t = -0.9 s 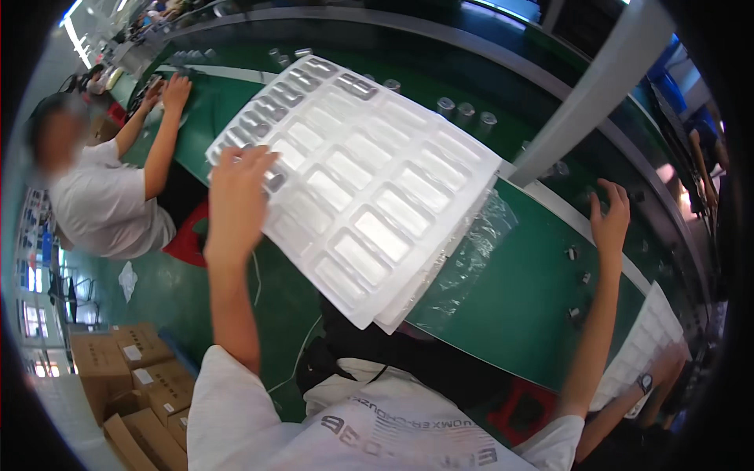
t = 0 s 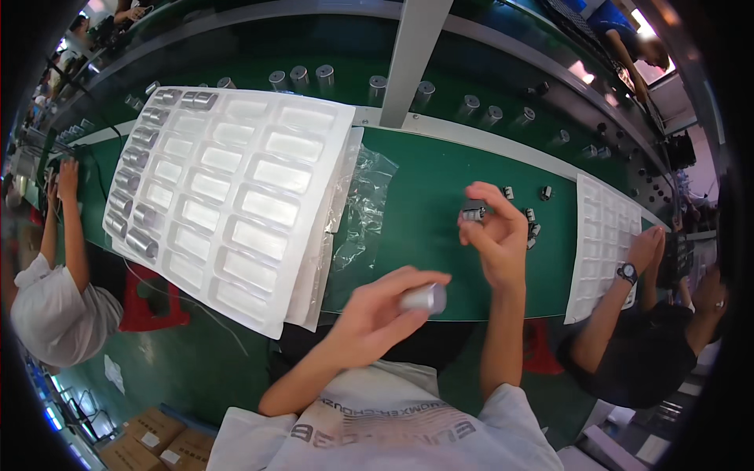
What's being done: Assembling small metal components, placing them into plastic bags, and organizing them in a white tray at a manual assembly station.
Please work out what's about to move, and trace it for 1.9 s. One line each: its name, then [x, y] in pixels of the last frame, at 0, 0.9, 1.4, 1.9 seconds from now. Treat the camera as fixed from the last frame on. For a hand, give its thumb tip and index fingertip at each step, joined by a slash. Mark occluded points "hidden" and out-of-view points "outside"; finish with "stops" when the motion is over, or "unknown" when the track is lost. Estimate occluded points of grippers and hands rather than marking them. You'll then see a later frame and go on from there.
silver metal cylinder shell: [423, 299] [409, 253] stops
small black and metal insert: [474, 213] [432, 251] [425, 253] [422, 248]
left hand: [425, 316]/[444, 279] [416, 260]/[416, 236] [409, 258]/[416, 237] [406, 252]/[414, 237]
right hand: [463, 227]/[467, 189] [430, 267]/[435, 233] [424, 269]/[430, 256] [419, 270]/[427, 244]

